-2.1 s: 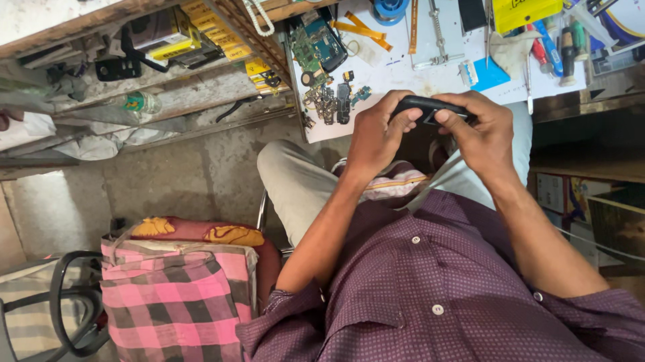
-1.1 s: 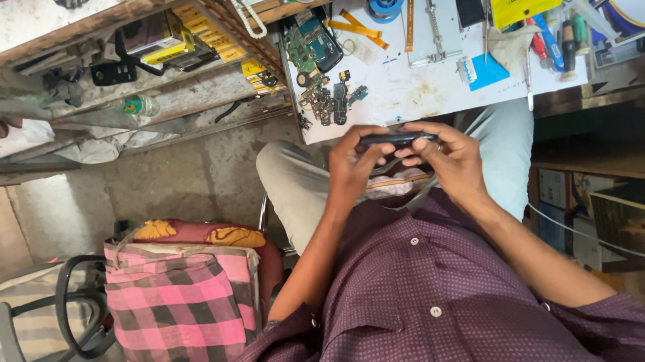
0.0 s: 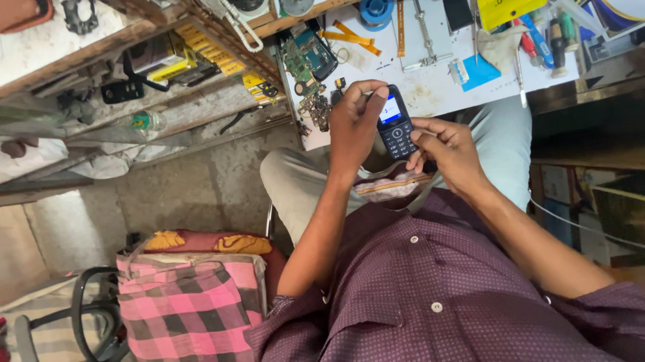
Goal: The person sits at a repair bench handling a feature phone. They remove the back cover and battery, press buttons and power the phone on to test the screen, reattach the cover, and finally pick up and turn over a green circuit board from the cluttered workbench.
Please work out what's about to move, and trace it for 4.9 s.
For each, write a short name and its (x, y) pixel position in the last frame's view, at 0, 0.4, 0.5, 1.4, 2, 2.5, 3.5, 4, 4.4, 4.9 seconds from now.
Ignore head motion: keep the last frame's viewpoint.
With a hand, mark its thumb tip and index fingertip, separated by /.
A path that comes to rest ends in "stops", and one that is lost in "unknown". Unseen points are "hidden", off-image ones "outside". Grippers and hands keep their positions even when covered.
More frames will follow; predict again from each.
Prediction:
black feature phone: (396, 123) (396, 118) (397, 116) (396, 73) (400, 73) (401, 74) (406, 77) stops
left hand: (384, 92)/(385, 90) (382, 93)/(383, 81) (380, 93)/(381, 76) (388, 95)/(380, 58) (392, 91)/(390, 66) (393, 92)/(390, 66) (397, 96)/(393, 67) stops
right hand: (416, 136)/(403, 125) (414, 132)/(403, 121) (415, 128)/(404, 117) (411, 90)/(405, 73) (411, 90)/(408, 69) (415, 89)/(409, 71) (411, 93)/(411, 72) stops

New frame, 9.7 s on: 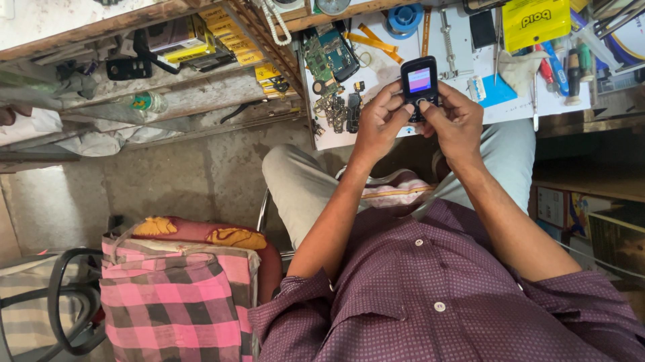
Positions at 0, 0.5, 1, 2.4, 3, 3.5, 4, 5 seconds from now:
black feature phone: (420, 89) (422, 106) (425, 115) (420, 90) (418, 91) stops
left hand: (409, 107)/(409, 79) (415, 117)/(421, 96) (413, 121)/(421, 101) (416, 102)/(395, 60) (414, 108)/(394, 57) stops
right hand: (424, 105)/(426, 80) (426, 115)/(425, 96) (426, 115)/(426, 98) (435, 102)/(431, 80) (432, 107)/(427, 84) stops

